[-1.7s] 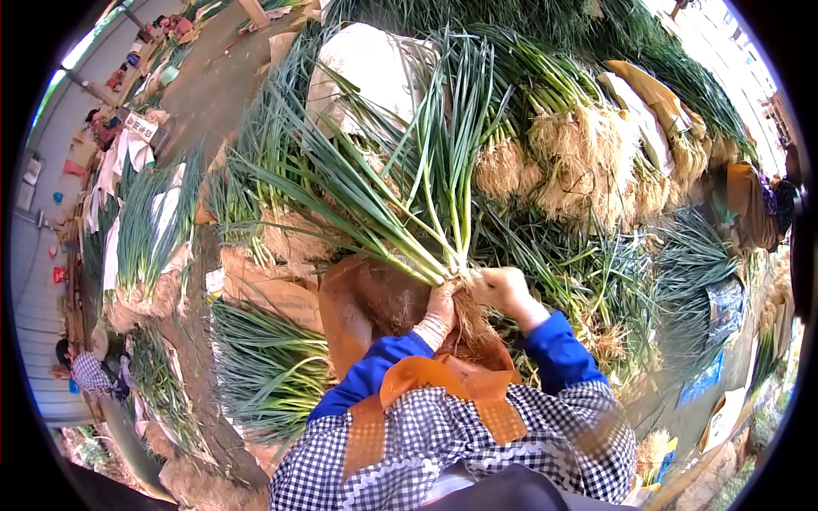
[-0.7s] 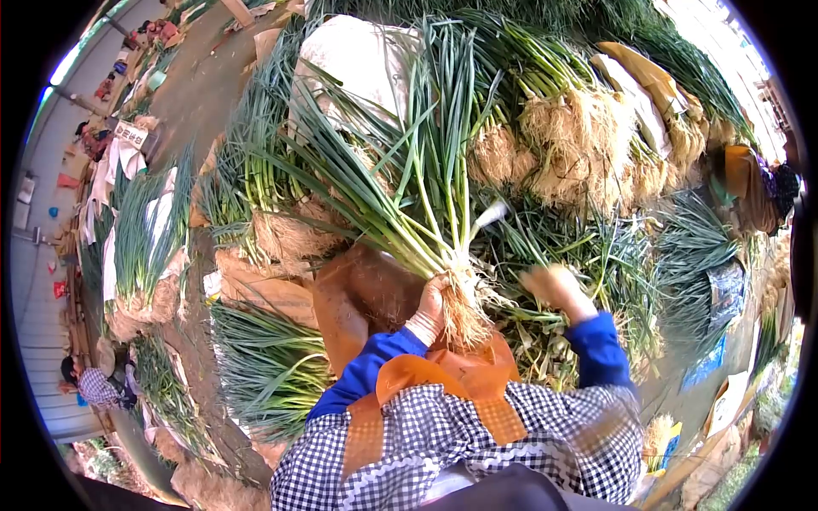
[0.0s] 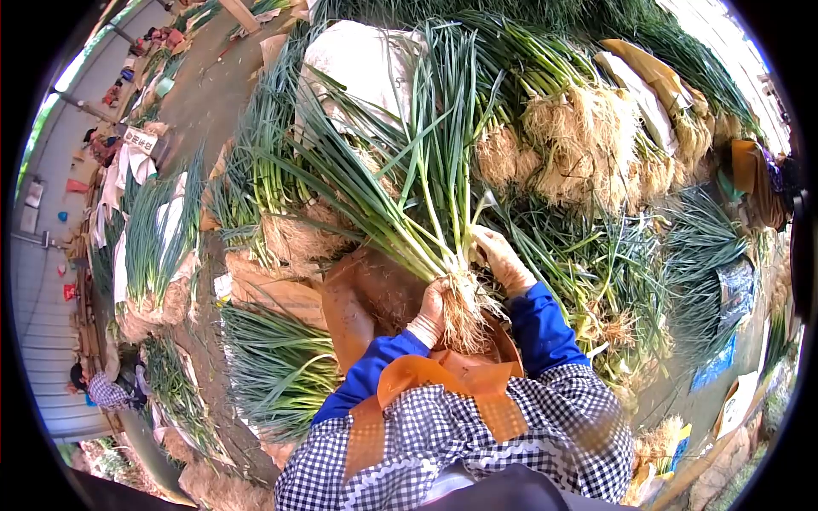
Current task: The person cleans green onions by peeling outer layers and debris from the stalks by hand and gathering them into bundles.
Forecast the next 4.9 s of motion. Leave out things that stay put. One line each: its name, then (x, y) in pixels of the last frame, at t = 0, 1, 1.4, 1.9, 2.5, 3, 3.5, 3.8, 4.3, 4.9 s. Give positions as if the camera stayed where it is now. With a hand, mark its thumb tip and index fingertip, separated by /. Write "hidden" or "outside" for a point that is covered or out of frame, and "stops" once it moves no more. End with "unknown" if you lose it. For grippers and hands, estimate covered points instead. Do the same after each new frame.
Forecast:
bunch of green onions: (422, 217) (419, 218) (421, 218) (422, 212) (390, 215) (420, 209) (408, 206) (430, 221) stops
left hand: (448, 280)/(464, 272) (442, 275)/(457, 264) (453, 275)/(461, 268) (449, 268)/(458, 261) (430, 270)/(439, 261) (448, 264)/(459, 251) (449, 265)/(465, 252) (469, 277)/(471, 267) (462, 272)/(465, 265) (451, 281)/(470, 270)
right hand: (473, 229)/(464, 239) (476, 307)/(494, 309) (444, 252)/(455, 245) (462, 240)/(468, 238) (504, 219)/(499, 217) (489, 214)/(490, 220) (525, 173)/(517, 171) (492, 209)/(508, 209) (557, 306)/(561, 296) (489, 199)/(484, 213)

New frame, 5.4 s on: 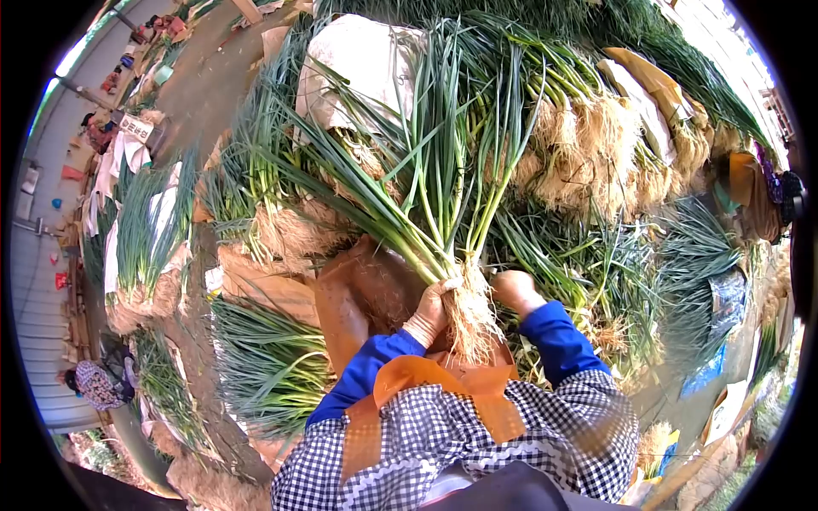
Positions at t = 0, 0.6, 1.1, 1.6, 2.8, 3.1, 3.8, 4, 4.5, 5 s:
bunch of green onions: (432, 215) (434, 214) (431, 209) (436, 219) (415, 225) (407, 233) (360, 270) (319, 279) (205, 278) (154, 317)
left hand: (453, 283)/(464, 274) (457, 280)/(461, 269) (449, 277)/(458, 272) (457, 287)/(466, 274) (433, 304)/(445, 291) (410, 316)/(434, 299) (343, 365)/(379, 328) (284, 362)/(328, 327) (177, 396)/(167, 337) (167, 428)/(148, 386)
right hand: (491, 292)/(498, 287) (485, 287)/(483, 291) (470, 274)/(468, 268) (473, 246)/(470, 238) (543, 191)/(547, 182) (447, 225)/(447, 206) (406, 227)/(410, 238) (540, 170)/(527, 167) (263, 317)/(240, 262) (256, 254)/(239, 246)

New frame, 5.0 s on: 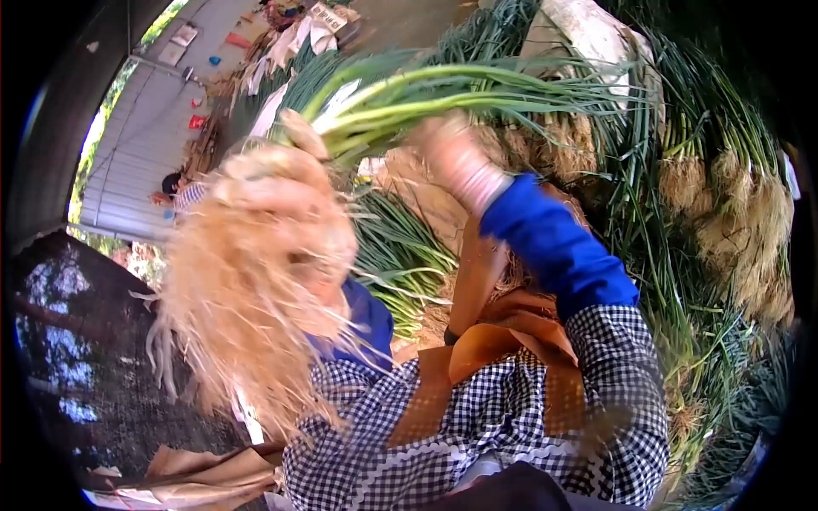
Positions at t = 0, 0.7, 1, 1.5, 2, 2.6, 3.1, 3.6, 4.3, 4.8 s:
bunch of green onions: (326, 138) (296, 245) hidden hidden hidden hidden hidden hidden hidden hidden
bunch of green onions: hidden hidden hidden hidden hidden (753, 135) (682, 187) (666, 191) stops
left hand: (271, 238)/(275, 196) (313, 254)/(319, 242) (422, 285)/(436, 288) (417, 293)/(426, 293) (408, 281)/(413, 282) (476, 190)/(481, 184) (651, 278)/(658, 259) (632, 267)/(635, 251) (630, 260)/(636, 249) (630, 258)/(633, 249)
right hand: (441, 147)/(428, 132) (656, 308)/(662, 300) (631, 293)/(633, 284) (663, 345)/(671, 343) (668, 402)/(679, 399) (743, 160)/(750, 171) (663, 249)/(661, 253) (634, 335)/(637, 337) (657, 323)/(661, 334) (662, 211)/(652, 207)

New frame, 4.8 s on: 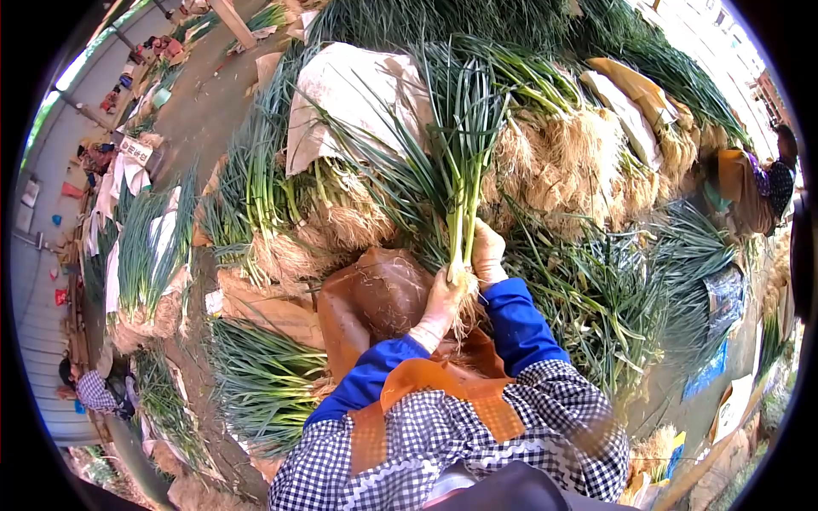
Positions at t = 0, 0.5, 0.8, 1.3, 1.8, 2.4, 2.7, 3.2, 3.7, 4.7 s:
left hand: (462, 276)/(462, 265) (470, 284)/(469, 269) (479, 288)/(476, 278) (473, 284)/(483, 274) (458, 285)/(463, 281) (466, 290)/(469, 283) (463, 284)/(461, 275) (466, 288)/(458, 275) (462, 278)/(460, 277) (457, 276)/(462, 276)
right hand: (470, 220)/(460, 222) (461, 222)/(480, 213) (482, 249)/(481, 251) (510, 244)/(499, 251) (526, 308)/(531, 311) (485, 219)/(476, 217) (502, 287)/(512, 284) (480, 282)/(474, 284) (449, 375)/(443, 374) (515, 251)/(523, 227)

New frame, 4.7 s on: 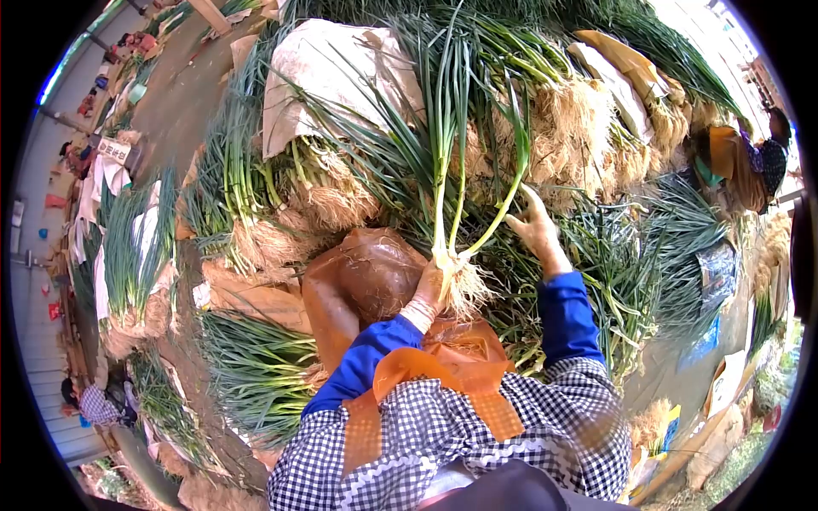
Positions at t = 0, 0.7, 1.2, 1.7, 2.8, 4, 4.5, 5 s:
bunch of green onions: (455, 181) (453, 179) (453, 174) (438, 176) (435, 188) stops
left hand: (446, 253)/(452, 253) (444, 253)/(448, 251) (460, 251)/(461, 244) (452, 253)/(460, 244) (468, 261)/(463, 246) (435, 255)/(446, 247) (462, 270)/(458, 262) (454, 266)/(451, 257)
right hand: (507, 226)/(514, 200) (450, 260)/(467, 252) (494, 253)/(495, 255) (452, 227)/(462, 231) (476, 167)/(470, 173) (510, 254)/(504, 259) (448, 194)/(467, 188) (543, 292)/(547, 288)

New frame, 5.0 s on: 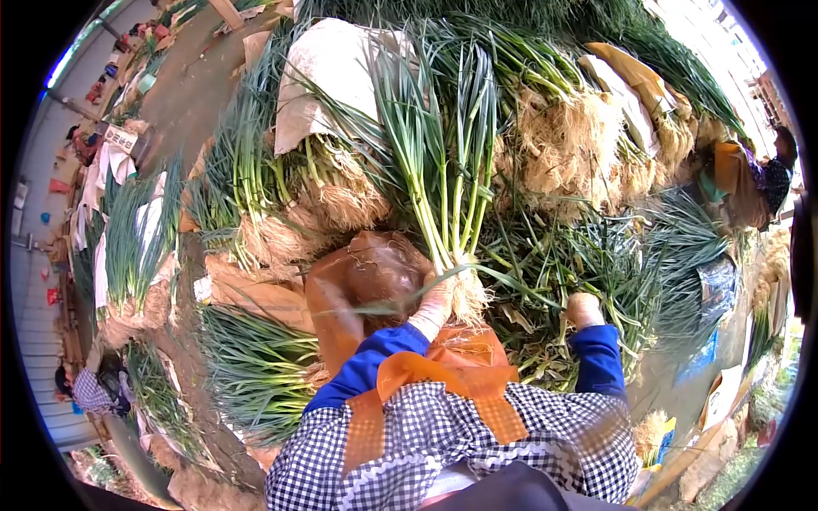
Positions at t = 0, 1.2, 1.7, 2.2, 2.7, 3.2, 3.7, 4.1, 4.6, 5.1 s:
bunch of green onions: (450, 198) (449, 197) (452, 197) (448, 195) (448, 195) (449, 179) (453, 197) (447, 193) (432, 200) (433, 200)
left hand: (461, 271)/(459, 262) (463, 277)/(461, 260) (461, 269)/(455, 252) (458, 271)/(458, 258) (454, 266)/(451, 251) (449, 261)/(448, 252) (463, 271)/(460, 258) (455, 267)/(455, 256) (430, 274)/(437, 263) (434, 278)/(445, 268)
right hand: (547, 300)/(551, 296) (469, 259)/(476, 246) (481, 261)/(482, 238) (464, 261)/(465, 254) (516, 324)/(522, 314) (458, 245)/(467, 250) (489, 276)/(498, 270) (462, 332)/(466, 333) (459, 246)/(461, 244) (462, 220)/(458, 227)

